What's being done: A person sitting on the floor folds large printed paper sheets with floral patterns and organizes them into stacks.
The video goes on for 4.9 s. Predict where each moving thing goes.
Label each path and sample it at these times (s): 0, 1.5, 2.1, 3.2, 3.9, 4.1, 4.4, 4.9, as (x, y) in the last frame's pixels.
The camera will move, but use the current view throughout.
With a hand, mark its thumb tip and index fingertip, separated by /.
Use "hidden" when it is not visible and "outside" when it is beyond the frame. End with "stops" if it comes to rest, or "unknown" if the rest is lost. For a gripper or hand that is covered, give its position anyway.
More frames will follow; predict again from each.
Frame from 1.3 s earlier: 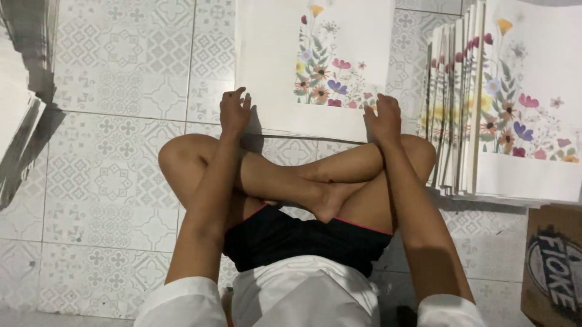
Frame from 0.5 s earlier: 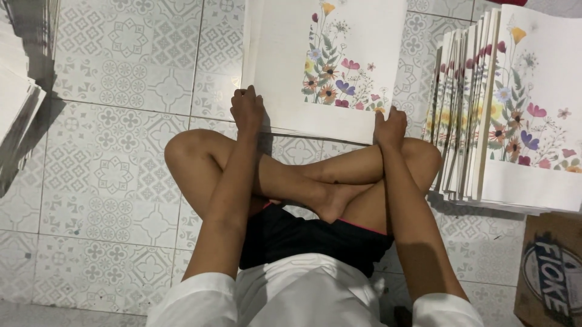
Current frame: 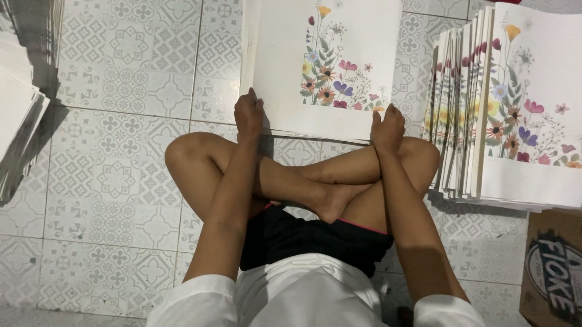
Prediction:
left hand: (261, 99)/(253, 93) (315, 125)/(308, 130) (333, 145)/(331, 151) (247, 97)/(245, 90) (260, 97)/(255, 90) (263, 95)/(258, 87) (264, 92)/(252, 82) (259, 87)/(248, 65)
right hand: (375, 111)/(392, 105) (356, 111)/(364, 111) (389, 110)/(404, 95) (395, 104)/(404, 94) (398, 101)/(404, 94) (398, 98)/(404, 94) (392, 98)/(399, 97) (403, 95)/(408, 88)

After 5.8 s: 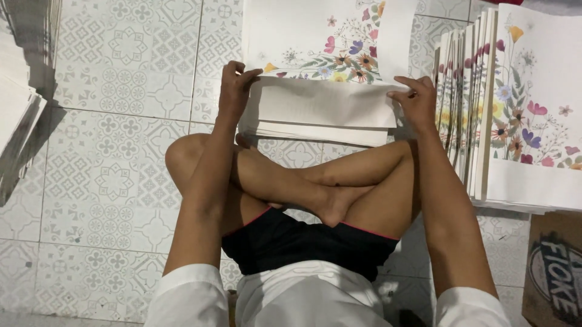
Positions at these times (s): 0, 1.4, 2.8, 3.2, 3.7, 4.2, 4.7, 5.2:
floral printed paper sheet: (329, 50) (327, 62) (326, 80) stops
left hand: (259, 78)/(261, 73) (298, 104)/(313, 89) (304, 127)/(313, 110) (301, 122)/(311, 105) (297, 120)/(304, 104) (302, 121)/(301, 103) (341, 101)/(336, 82) (339, 103)/(334, 86)
right hand: (387, 94)/(395, 77) (341, 110)/(335, 84) (341, 130)/(340, 111) (341, 125)/(340, 105) (333, 126)/(328, 108) (330, 125)/(326, 106) (337, 127)/(336, 110) (337, 128)/(337, 106)

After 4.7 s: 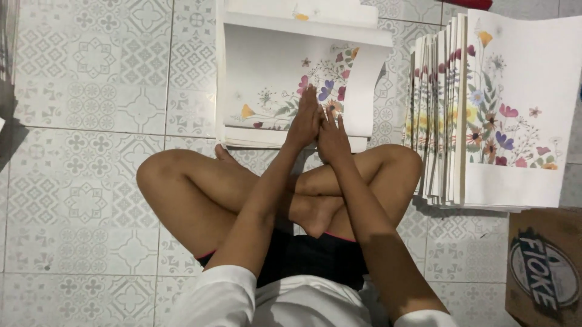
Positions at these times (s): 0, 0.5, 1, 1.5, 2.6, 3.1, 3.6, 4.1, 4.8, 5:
floral printed paper sheet: (302, 80) (300, 83) (298, 81) (293, 81) (299, 78) (296, 77) (300, 76) (295, 74) (295, 74) (284, 75)
left hand: (320, 108)/(314, 89) (318, 109)/(312, 92) (251, 99)/(235, 83) (245, 100)/(227, 85) (264, 113)/(261, 98) (266, 113)/(260, 96) (267, 113)/(261, 97) (276, 124)/(266, 99) (324, 145)/(317, 141) (320, 140)/(309, 140)
right hand: (317, 133)/(315, 115) (317, 134)/(316, 111) (307, 129)/(312, 109) (305, 128)/(308, 108) (257, 103)/(260, 84) (290, 103)/(296, 84) (341, 103)/(352, 85) (346, 104)/(362, 92) (357, 115)/(371, 108) (346, 123)/(361, 115)

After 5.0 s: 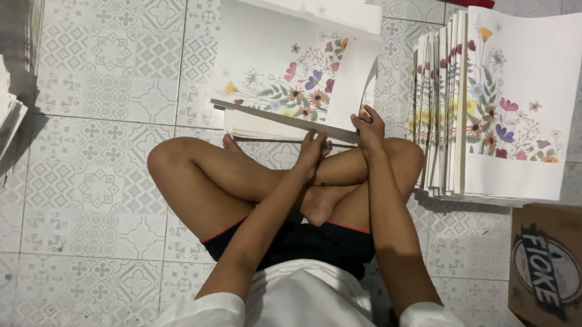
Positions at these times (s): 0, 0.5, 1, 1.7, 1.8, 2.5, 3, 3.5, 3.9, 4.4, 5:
floral printed paper sheet: (293, 69) (282, 69) (303, 51) (312, 81) (314, 78) (309, 79) (313, 80) (315, 76) (315, 78) (310, 74) (308, 71)
left hand: (327, 131)/(316, 132) (304, 123)/(279, 117) (260, 95)/(248, 68) (270, 40)/(279, 32) (275, 40)/(282, 28) (299, 132)/(309, 108) (291, 123)/(308, 104) (305, 129)/(307, 108) (295, 129)/(303, 116) (288, 125)/(292, 106) (308, 128)/(313, 108)
right hand: (352, 115)/(367, 108) (319, 135)/(332, 128) (380, 118)/(384, 111) (333, 126)/(328, 101) (330, 123)/(329, 97) (321, 124)/(319, 106) (319, 122)/(321, 99) (317, 123)/(316, 105) (322, 127)/(317, 112) (311, 122)/(311, 106) (311, 127)/(313, 110)

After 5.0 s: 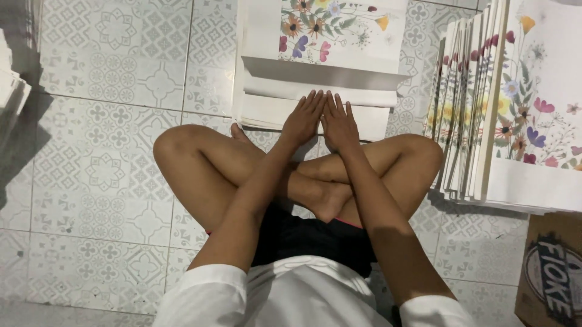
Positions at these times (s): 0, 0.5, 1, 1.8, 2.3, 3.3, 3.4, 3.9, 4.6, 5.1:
left hand: (318, 117)/(325, 97) (289, 119)/(287, 95) (264, 117)/(254, 92) (309, 125)/(311, 99) (298, 120)/(289, 94) (288, 118)/(287, 95) (288, 109)/(299, 93) (289, 72)/(298, 64) (305, 94)/(302, 67) (318, 95)/(314, 69)
right hand: (322, 116)/(325, 98) (320, 116)/(325, 98) (321, 116)/(326, 98) (312, 116)/(323, 97) (291, 106)/(299, 93) (373, 112)/(394, 101) (373, 106)/(386, 87) (356, 80)/(354, 63) (340, 95)/(343, 74) (338, 96)/(343, 74)

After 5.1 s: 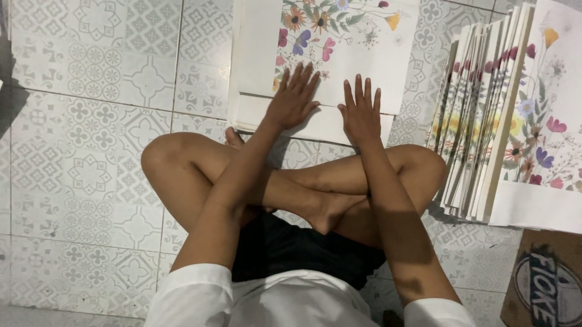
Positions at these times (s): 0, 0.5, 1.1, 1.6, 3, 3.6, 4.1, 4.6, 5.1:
left hand: (318, 102)/(316, 72) (349, 98)/(342, 75) (278, 84)/(264, 57) (280, 88)/(264, 59) (280, 87)/(262, 59) (278, 87)/(261, 58) (286, 92)/(261, 60) (258, 97)/(283, 80) (291, 108)/(297, 103)
right hand: (341, 105)/(347, 81) (345, 105)/(351, 82) (341, 105)/(353, 80) (340, 103)/(350, 79) (302, 78)/(308, 54) (359, 84)/(374, 62) (376, 87)/(395, 72) (354, 116)/(371, 101) (360, 125)/(383, 112)

